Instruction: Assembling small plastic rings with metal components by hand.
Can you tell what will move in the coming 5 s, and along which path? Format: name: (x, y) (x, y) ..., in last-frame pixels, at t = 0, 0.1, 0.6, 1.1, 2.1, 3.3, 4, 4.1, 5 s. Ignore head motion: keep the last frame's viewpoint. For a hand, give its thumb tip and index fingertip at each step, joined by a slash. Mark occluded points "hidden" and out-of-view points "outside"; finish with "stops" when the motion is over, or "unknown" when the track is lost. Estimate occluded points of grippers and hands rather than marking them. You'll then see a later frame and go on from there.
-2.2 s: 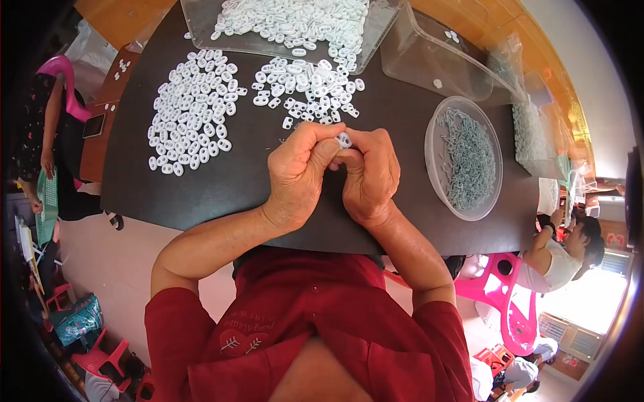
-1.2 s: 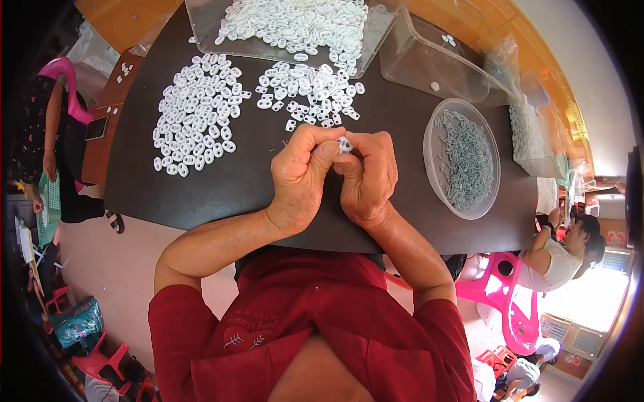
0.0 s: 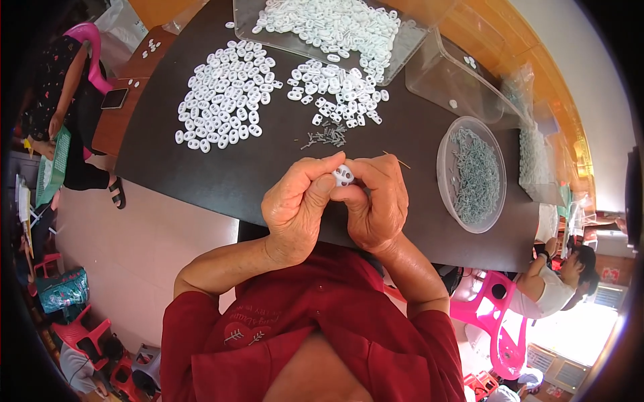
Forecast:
left hand: (329, 180)/(337, 158) (325, 183)/(335, 160) (328, 180)/(335, 167) (325, 176)/(335, 168) (283, 151)/(285, 137) (311, 120)/(318, 114) (307, 113)/(314, 110) (304, 115)/(311, 111) (313, 110)/(310, 114)
right hand: (327, 187)/(349, 163) (326, 188)/(347, 165) (329, 185)/(340, 170) (333, 177)/(343, 170) (489, 72)/(491, 63) (354, 156)/(355, 157) (360, 156)/(363, 154) (360, 156)/(362, 154) (356, 152)/(360, 154)

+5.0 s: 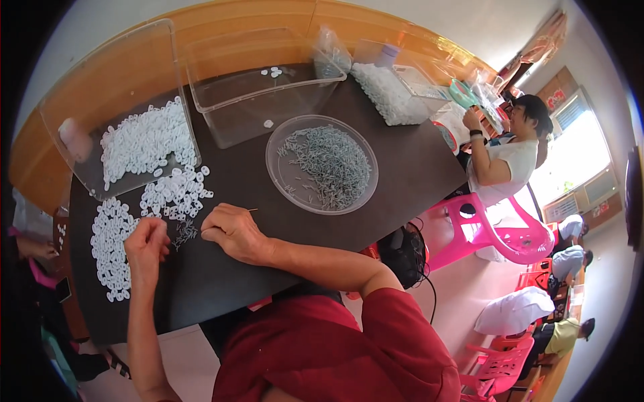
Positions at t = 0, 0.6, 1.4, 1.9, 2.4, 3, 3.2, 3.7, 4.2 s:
flat white plastic insert: hidden hidden (201, 237) (201, 237) (203, 236) (202, 238) (179, 241) (172, 265) (177, 267)
small metal spring: hidden hidden (207, 235) (206, 236) (208, 235) (193, 247) (188, 251) (175, 262) (180, 264)
left hand: (164, 225)/(166, 228) (189, 227)/(192, 225) (200, 237)/(204, 233) (202, 239)/(203, 235) (204, 238)/(205, 235) (202, 239)/(206, 235) (177, 244)/(181, 238) (165, 266)/(172, 261) (171, 268)/(177, 262)
right hand: (206, 233)/(210, 232) (210, 225)/(210, 222) (212, 232)/(211, 232) (211, 234)/(210, 233) (212, 233)/(210, 233) (210, 236)/(212, 237) (219, 213)/(215, 210) (213, 209)/(205, 206) (198, 188)/(191, 184)

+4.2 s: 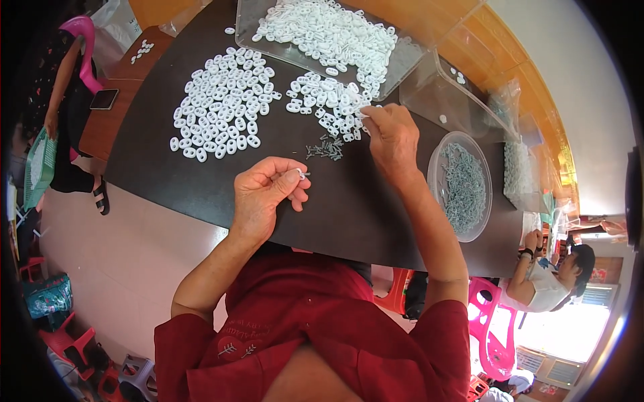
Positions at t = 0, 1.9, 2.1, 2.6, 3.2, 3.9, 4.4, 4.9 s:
flat white plastic insert: (301, 174) (307, 170) (309, 169) (319, 181) (316, 181) (313, 183) (314, 182) (324, 180)
white oval plastic shell: hidden (338, 163) (329, 173) stops
small metal spring: (308, 174) (313, 170) (315, 172) (319, 176) (324, 181) (321, 182) hidden hidden
left hand: (295, 170)/(302, 168) (300, 164)/(308, 164) (304, 166)/(312, 164) (312, 176)/(321, 175) (311, 180)/(317, 175) (313, 186)/(317, 175) (316, 185)/(320, 176) (325, 182)/(328, 163)
right hand: (366, 120)/(365, 112) (344, 165)/(345, 154) (336, 178)/(336, 161) (338, 182)/(335, 169) (341, 179)/(337, 168) (337, 178)/(332, 167) (334, 178)/(329, 167) (338, 187)/(336, 173)

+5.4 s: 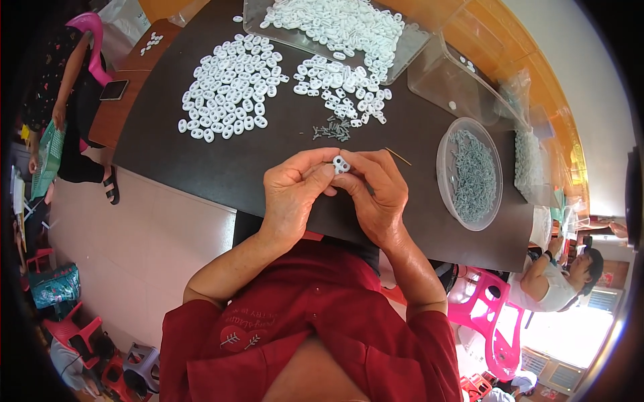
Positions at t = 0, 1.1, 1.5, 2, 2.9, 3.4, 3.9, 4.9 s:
flat white plastic insert: (335, 168) (331, 177) (328, 185) hidden hidden hidden hidden hidden
white oval plastic shell: (341, 164) (332, 172) (331, 182) (333, 188) (417, 116) (451, 86) stops
left hand: (330, 165)/(337, 152) (324, 174)/(329, 157) (322, 182)/(326, 165) (324, 185)/(326, 171) (292, 118)/(299, 106) (298, 101)/(307, 99) (300, 110)/(310, 103) (332, 168)/(337, 165)
right hand: (343, 174)/(345, 154) (325, 180)/(338, 161) (323, 185)/(337, 167) (323, 187)/(336, 172) (528, 58)/(530, 53) (472, 92)/(472, 81) (388, 136)/(385, 126) (348, 177)/(344, 171)

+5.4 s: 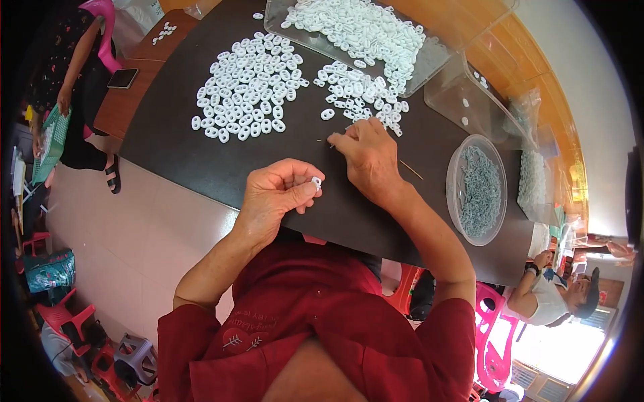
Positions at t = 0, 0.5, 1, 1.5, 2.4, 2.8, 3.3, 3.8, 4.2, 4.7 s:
flat white plastic insert: (316, 183) (311, 180) (325, 146) (341, 130) (346, 157) (340, 159) (337, 160) (335, 161) stops
small metal spring: hidden hidden hidden hidden (353, 156) (347, 161) (345, 160) (343, 161) (340, 162) (336, 163)
left hand: (317, 186)/(320, 179) (311, 182)/(311, 176) (325, 151)/(326, 145) (340, 134)/(336, 127) (345, 154)/(348, 154) (339, 157)/(343, 156) (336, 159)/(341, 159) (336, 163)/(338, 162) stops
right hand: (351, 146)/(339, 139) (342, 144)/(340, 139) (349, 148)/(351, 147) (352, 147)/(356, 132) (359, 162)/(363, 143) (352, 166)/(358, 148) (350, 166)/(356, 148) (346, 167)/(351, 150) (346, 168)/(349, 153) (342, 166)/(342, 161)

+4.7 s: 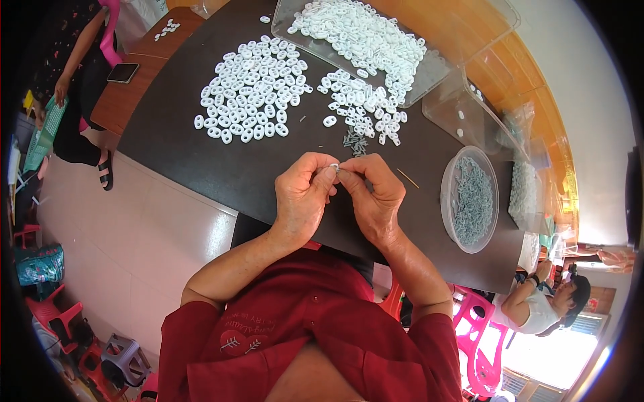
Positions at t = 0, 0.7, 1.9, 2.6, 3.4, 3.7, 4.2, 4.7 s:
flat white plastic insert: (334, 167) (311, 157) (311, 163) (308, 168) (311, 177) (311, 178) (317, 177) (320, 179)
white oval plastic shell: (329, 121) (330, 122) (327, 167) (332, 171) (330, 169) (327, 172) stops
small metal spring: (338, 169) (320, 158) hidden (316, 168) (320, 176) (319, 178) hidden hidden
left hand: (335, 169)/(339, 166) (308, 156)/(313, 153) (303, 158)/(313, 158) (302, 166)/(309, 164) (312, 182)/(314, 168) (313, 182)/(316, 170) (320, 180)/(319, 163) (320, 182)/(322, 161)
right hand: (344, 172)/(344, 167) (341, 123)/(336, 115) (328, 172)/(326, 160) (338, 173)/(333, 160) (340, 170)/(335, 160) (336, 174)/(332, 162) (334, 178)/(331, 165) (335, 183)/(332, 167)

